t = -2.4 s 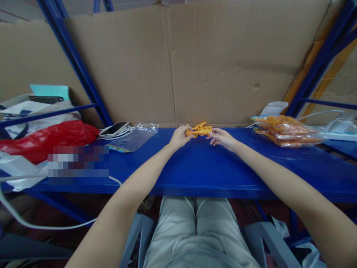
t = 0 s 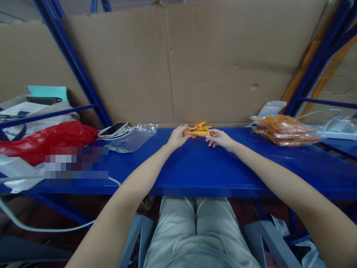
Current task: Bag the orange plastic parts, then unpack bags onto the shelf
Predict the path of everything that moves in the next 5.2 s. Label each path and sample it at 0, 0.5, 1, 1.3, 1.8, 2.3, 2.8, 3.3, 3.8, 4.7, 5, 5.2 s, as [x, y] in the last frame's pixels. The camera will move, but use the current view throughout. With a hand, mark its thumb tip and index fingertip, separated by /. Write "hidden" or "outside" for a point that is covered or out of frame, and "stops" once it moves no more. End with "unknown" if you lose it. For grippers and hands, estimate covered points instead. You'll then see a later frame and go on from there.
clear plastic bag with printed header: [133, 138] [133, 138] [133, 138] [133, 138] [133, 138] [133, 138] [133, 138] [134, 138] [146, 136] [158, 135] stops
orange T-shaped plastic part: [201, 133] [201, 134] [203, 126] [217, 124] [215, 131] stops
left hand: [189, 136]/[190, 131] [189, 136]/[190, 130] [189, 136]/[190, 124] [189, 136]/[192, 127] [189, 137]/[193, 129] [189, 138]/[194, 130] [187, 137]/[190, 129] [160, 134]/[151, 130] [169, 137]/[165, 140] [175, 136]/[172, 142] stops
right hand: [204, 137]/[204, 132] [204, 136]/[205, 135] [209, 130]/[211, 130] [220, 126]/[219, 129] [218, 133]/[216, 131] [214, 134]/[213, 130] [208, 144]/[204, 143] [208, 143]/[204, 142] [208, 144]/[204, 142] [199, 124]/[198, 118] [183, 132]/[183, 130] [186, 135]/[185, 133]

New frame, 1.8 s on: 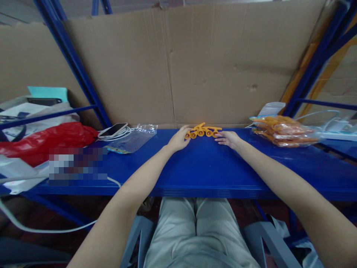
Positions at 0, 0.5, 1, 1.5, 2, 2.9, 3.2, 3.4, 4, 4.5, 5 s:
clear plastic bag with printed header: [133, 139] [133, 139] [133, 139] [134, 139] [146, 137] [158, 135] [158, 136] [158, 136] [160, 136] [166, 136] [167, 137]
bunch of orange plastic parts: [198, 132] [198, 132] [198, 132] [198, 132] [198, 132] [198, 132] [202, 131] [202, 131] [214, 132] [217, 132] [217, 132]
left hand: [189, 138]/[192, 130] [189, 138]/[194, 131] [186, 137]/[189, 129] [159, 135]/[151, 131] [169, 138]/[165, 141] [175, 137]/[171, 142] [175, 136]/[172, 142] [174, 136]/[171, 142] [176, 136]/[174, 143] [190, 144]/[185, 136] [186, 143]/[186, 139]
right hand: [218, 134]/[216, 132] [213, 135]/[213, 131] [208, 145]/[204, 144] [208, 144]/[204, 143] [208, 144]/[204, 143] [199, 125]/[198, 119] [183, 132]/[183, 131] [185, 136]/[185, 134] [207, 143]/[202, 139] [209, 144]/[204, 138] [210, 144]/[204, 136]

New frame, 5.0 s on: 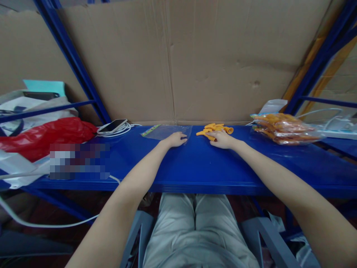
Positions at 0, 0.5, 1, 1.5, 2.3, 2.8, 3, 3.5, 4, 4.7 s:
clear plastic bag with printed header: [167, 133] [166, 133] [170, 133] [180, 132] [187, 136] [183, 134] [182, 132] [181, 131] [184, 132] [184, 133]
orange T-shaped plastic part: [206, 135] [205, 123] [199, 134] [202, 135] [198, 137] [191, 135] [188, 134] [186, 135] [187, 135] [180, 137]
left hand: [186, 140]/[186, 136] [186, 140]/[184, 138] [188, 141]/[189, 136] [197, 139]/[198, 134] [181, 145]/[178, 133] [185, 141]/[180, 133] [185, 139]/[179, 131] [183, 131]/[178, 129] [176, 127]/[173, 128] [173, 133]/[170, 135]
right hand: [211, 141]/[204, 133] [211, 129]/[208, 120] [204, 138]/[199, 134] [203, 138]/[201, 132] [202, 138]/[200, 135] [196, 136]/[195, 136] [192, 135]/[191, 134] [190, 135]/[189, 137] [192, 135]/[193, 135] [188, 139]/[185, 134]

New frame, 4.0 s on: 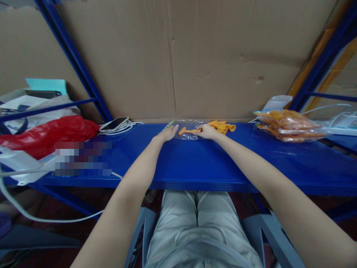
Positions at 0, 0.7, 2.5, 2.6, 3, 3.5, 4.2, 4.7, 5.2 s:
orange T-shaped plastic part: [190, 132] [183, 134] [179, 135] [179, 135] [179, 135] [179, 135] [179, 135] [179, 135] hidden
left hand: [177, 124]/[174, 126] [175, 131]/[172, 133] unknown
right hand: [194, 133]/[195, 133] [190, 136]/[187, 131] [188, 136]/[185, 137] [188, 136]/[185, 136] [189, 137]/[187, 134] [185, 138]/[184, 136] [185, 138]/[182, 137] [187, 137]/[184, 137] [191, 136]/[188, 136]

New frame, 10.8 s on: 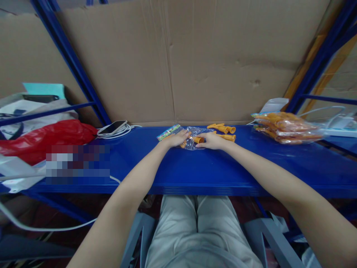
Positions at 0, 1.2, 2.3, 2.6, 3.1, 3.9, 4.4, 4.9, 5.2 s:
clear plastic bag with printed header: [183, 137] [189, 139] [190, 139] [190, 138] [190, 138] [189, 139] [186, 140] stops
orange T-shaped plastic part: [197, 140] [190, 136] [189, 133] [189, 133] [189, 133] [189, 133] [194, 135] stops
left hand: [189, 133]/[190, 130] [176, 134]/[179, 135] [180, 133]/[180, 137] [178, 132]/[179, 136] [179, 133]/[179, 136] [180, 133]/[181, 136] [188, 131]/[190, 132] stops
right hand: [196, 145]/[193, 136] [195, 142]/[194, 139] [197, 140]/[190, 132] [197, 138]/[191, 132] [197, 139]/[190, 133] [190, 144]/[189, 145] [188, 145]/[187, 147] [196, 138]/[192, 141] [197, 141]/[192, 141]

